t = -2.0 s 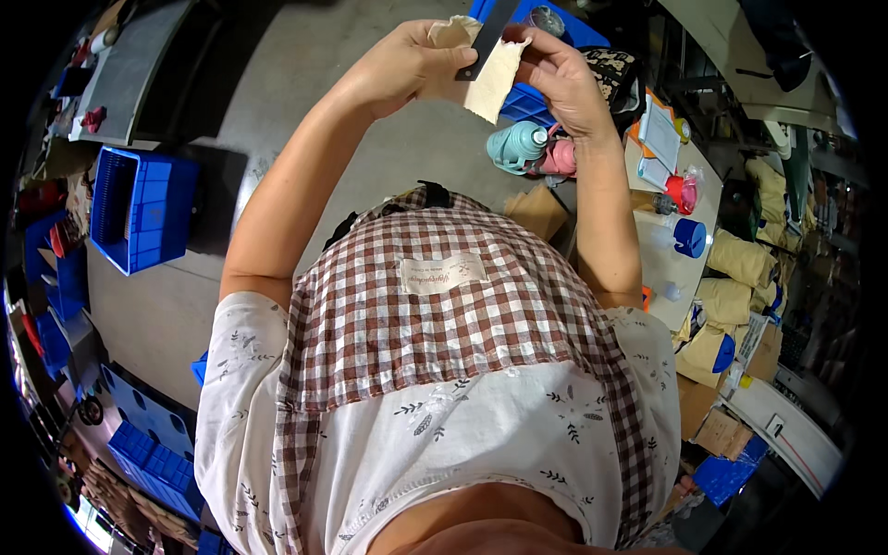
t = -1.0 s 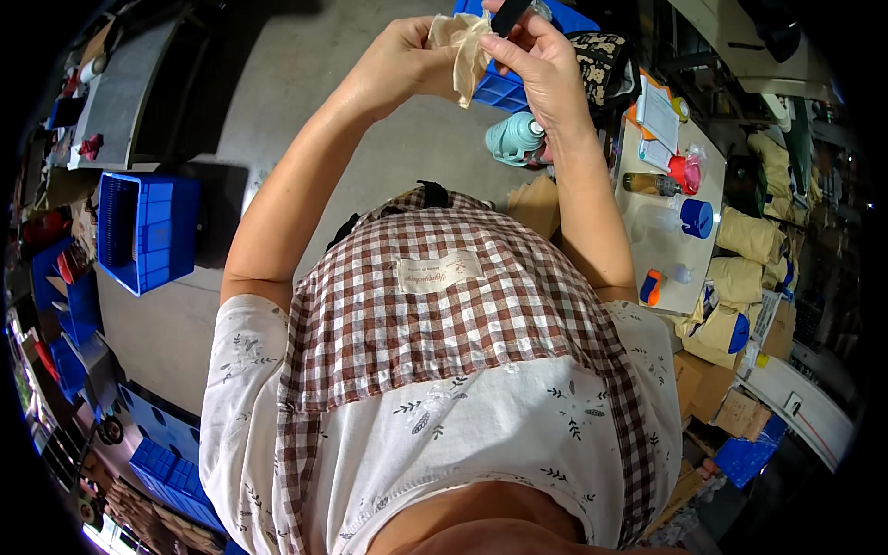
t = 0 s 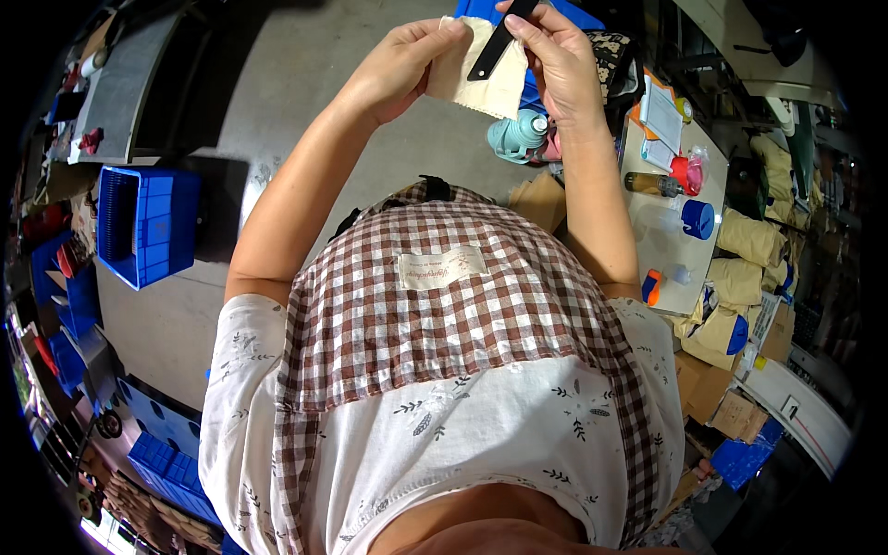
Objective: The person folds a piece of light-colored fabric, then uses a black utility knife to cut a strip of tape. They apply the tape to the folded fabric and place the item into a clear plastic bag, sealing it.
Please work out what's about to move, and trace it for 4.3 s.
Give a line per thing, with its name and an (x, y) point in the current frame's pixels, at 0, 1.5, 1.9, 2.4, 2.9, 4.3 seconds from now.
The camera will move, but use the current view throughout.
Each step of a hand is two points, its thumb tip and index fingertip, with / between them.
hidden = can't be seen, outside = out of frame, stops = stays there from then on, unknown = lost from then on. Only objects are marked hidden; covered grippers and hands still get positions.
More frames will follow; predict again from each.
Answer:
cream fabric piece: (472, 72) (448, 27) (422, 74) (433, 56) (439, 59) (463, 65)
flat black blade: (499, 39) (479, 41) (455, 45) (455, 36) stops
left hand: (461, 25)/(477, 39) (413, 17)/(423, 19) (423, 45)/(423, 41) (396, 34)/(429, 40) (424, 41)/(422, 49) (424, 23)/(452, 33)
right hand: (505, 21)/(498, 15) (491, 30)/(479, 34) (454, 33)/(448, 35) (460, 11)/(454, 15) (460, 17)/(457, 19) (467, 16)/(459, 15)

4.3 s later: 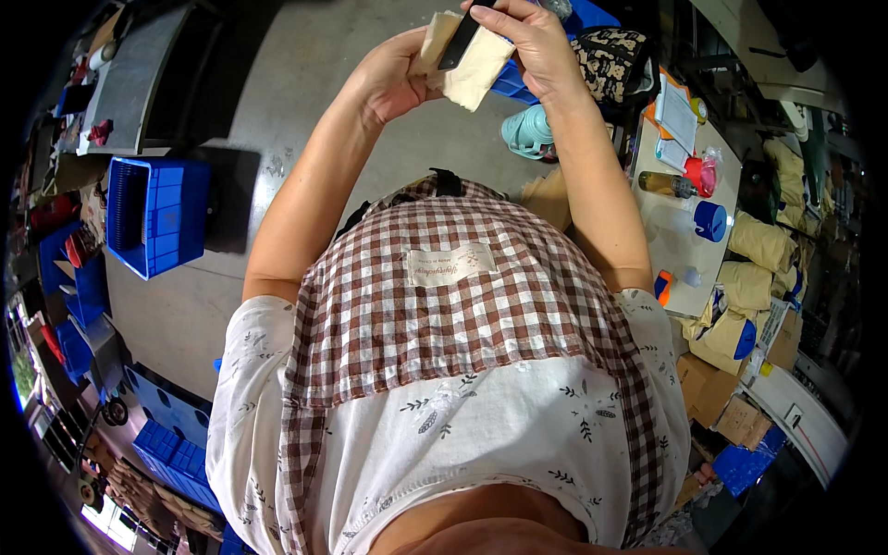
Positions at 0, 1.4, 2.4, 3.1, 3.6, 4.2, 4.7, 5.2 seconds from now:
cream fabric piece: (469, 62) (469, 69) (483, 64) (496, 70) (504, 53) (491, 37) (490, 46) (486, 63)
flat black blade: (463, 33) (485, 17) hidden hidden hidden (533, 20) (530, 20) (529, 37)
left hand: (429, 21)/(458, 31) (462, 52)/(471, 62) (483, 50)/(493, 64) (496, 69)/(510, 67) (493, 59)/(492, 38) (498, 42)/(483, 28) (476, 35)/(474, 33) (491, 47)/(480, 42)
right hand: (473, 13)/(465, 12) (499, 44)/(484, 29) (520, 54)/(499, 23) (520, 50)/(512, 30) (521, 34)/(545, 15) (516, 37)/(526, 20) (505, 40)/(504, 33) (514, 54)/(507, 42)

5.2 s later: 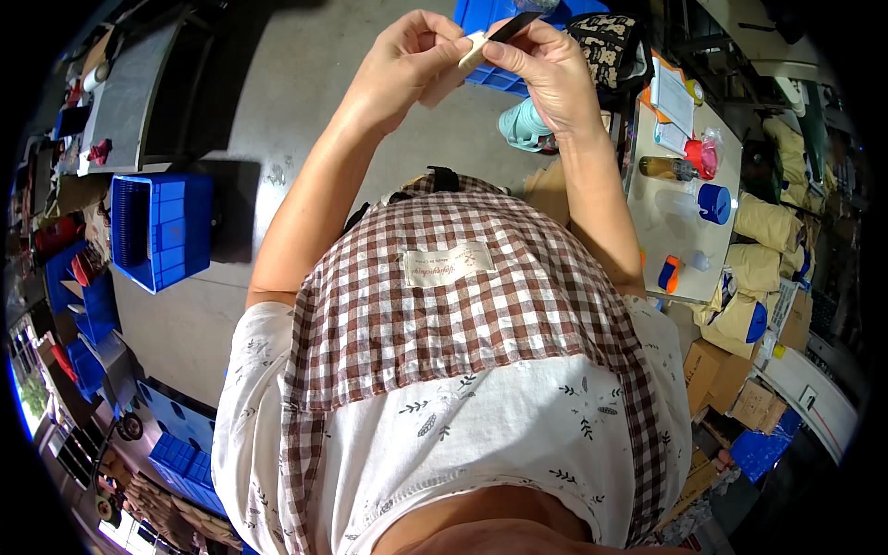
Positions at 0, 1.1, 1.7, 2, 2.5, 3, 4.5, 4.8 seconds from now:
cream fabric piece: (466, 57) (472, 63) (466, 62) (476, 54) (474, 50) (484, 53) (486, 56) (490, 46)
flat black blade: (509, 28) (501, 38) (488, 20) (504, 14) (502, 16) (529, 15) (516, 27) (511, 23)
left hand: (469, 40)/(459, 36) (478, 78)/(443, 55) (457, 61)/(440, 43) (469, 67)/(451, 37) (468, 58)/(456, 38) (446, 83)/(456, 25) (469, 58)/(467, 15) (467, 60)/(459, 22)
right hand: (495, 46)/(487, 35) (474, 63)/(476, 43) (470, 38)/(466, 29) (485, 28)/(477, 24) (484, 34)/(483, 22) (510, 30)/(503, 32) (494, 43)/(484, 41) (483, 61)/(482, 32)

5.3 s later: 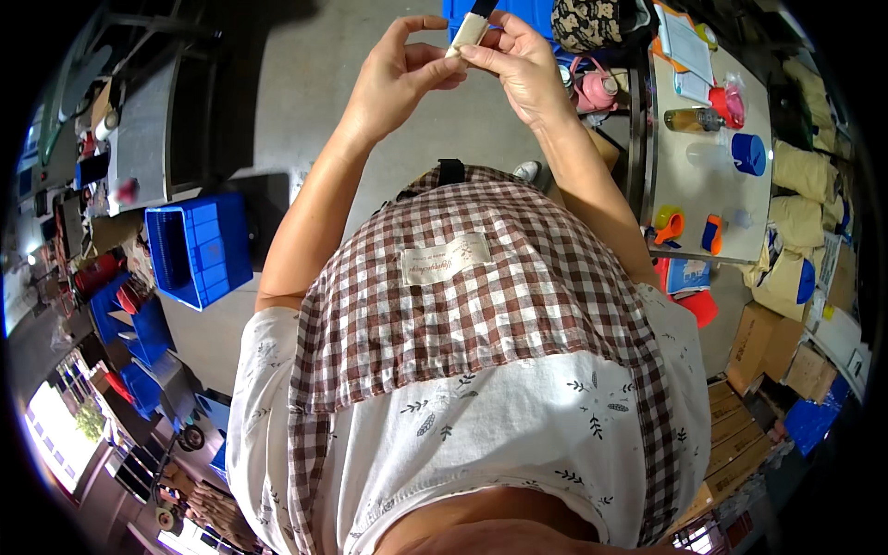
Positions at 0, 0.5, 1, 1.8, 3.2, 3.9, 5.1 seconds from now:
cream fabric piece: (468, 33) (562, 46) (594, 44) (616, 58) hidden hidden outside
flat black blade: (483, 7) (584, 24) (611, 22) (618, 28) hidden hidden hidden
blue and orange tape dispenser with yellow roll: (667, 225) (667, 225) (667, 225) (754, 93) (798, 93) (788, 66) (789, 111)
left hand: (457, 56)/(442, 24) (552, 61)/(548, 56) (589, 55)/(588, 63) (619, 65)/(622, 80) unknown
right hand: (469, 47)/(465, 18) (556, 52)/(557, 37) (643, 49)/(638, 36) (747, 107)/(748, 98) (839, 146)/(791, 58) unknown

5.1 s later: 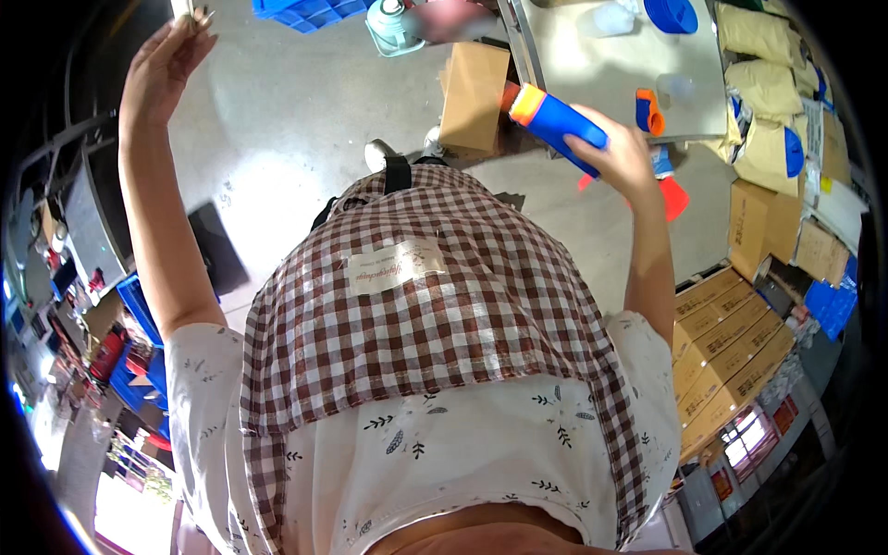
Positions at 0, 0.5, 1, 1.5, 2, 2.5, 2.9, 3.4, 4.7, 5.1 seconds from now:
cream fabric piece: (185, 10) (186, 48) (191, 87) (209, 99) (212, 108) (214, 95) (215, 84) (220, 89) (240, 85) (244, 87)
blue and orange tape dispenser with yellow roll: (558, 125) (516, 112) (572, 135) (350, 193) hidden hidden hidden hidden hidden hidden
strip of clear tape: hidden hidden (256, 127) (245, 134) (244, 145) (242, 131) (241, 119) (245, 121) (255, 116) (259, 136)
left hand: (176, 32)/(196, 23) (293, 2)/outside (189, 105)/(204, 86) (200, 102)/(213, 101) (205, 124)/(227, 117) (175, 100)/(190, 100) (205, 99)/(222, 96) (218, 100)/(234, 99) (236, 92)/(250, 95) (228, 98)/(249, 102)
right hand: (568, 139)/(570, 109) (504, 109)/(518, 94) (557, 146)/(575, 146) (237, 127)/(242, 89) (244, 125)/(253, 121) (255, 116)/(268, 112) (222, 106)/(233, 97) (218, 108)/(240, 102) (234, 102)/(256, 99) (241, 101)/(256, 97)

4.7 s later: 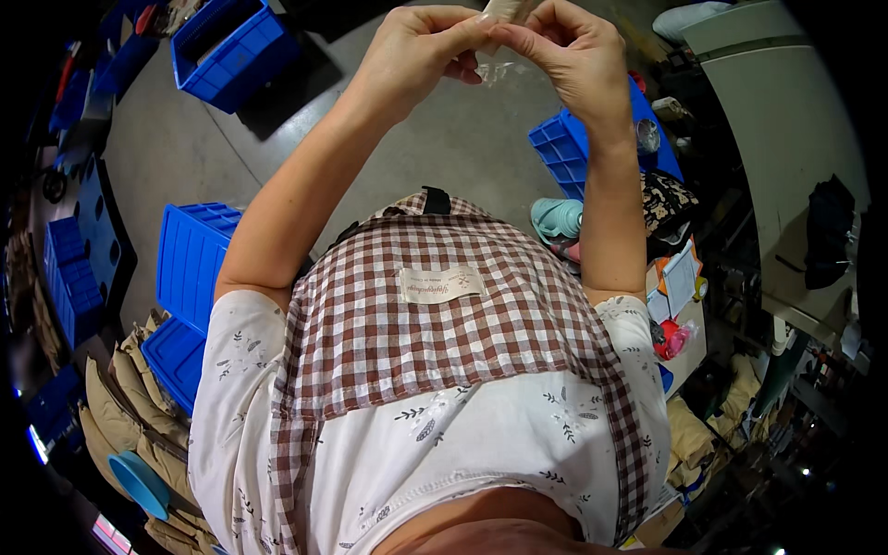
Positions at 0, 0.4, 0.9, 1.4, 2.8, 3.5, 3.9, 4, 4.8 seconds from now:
cream fabric piece: (502, 14) (513, 19) (518, 17) (519, 20) (591, 81) (595, 50) (585, 38) (580, 37) (565, 59)
flat black blade: hidden hidden hidden (557, 4) (661, 60) (644, 44) (626, 30) (623, 29) (623, 43)
strip of clear tape: (501, 71) (498, 105) hidden hidden hidden (531, 101) (549, 106) (533, 115) (508, 111)
left hand: (483, 22)/(489, 42) (481, 19)/(492, 48) (487, 21)/(493, 40) (490, 11)/outside (547, 58)/(533, 53) (558, 39)/(535, 17) (555, 24)/(516, 2) (550, 24)/outside (541, 40)/(521, 22)
right hand: (492, 29)/(528, 46) (502, 35)/(526, 45) (511, 38)/(532, 37) (515, 48)/(524, 29) (577, 116)/(566, 60) (548, 77)/(556, 49) (552, 67)/(564, 47) (548, 68)/(559, 44) (536, 77)/(542, 53)

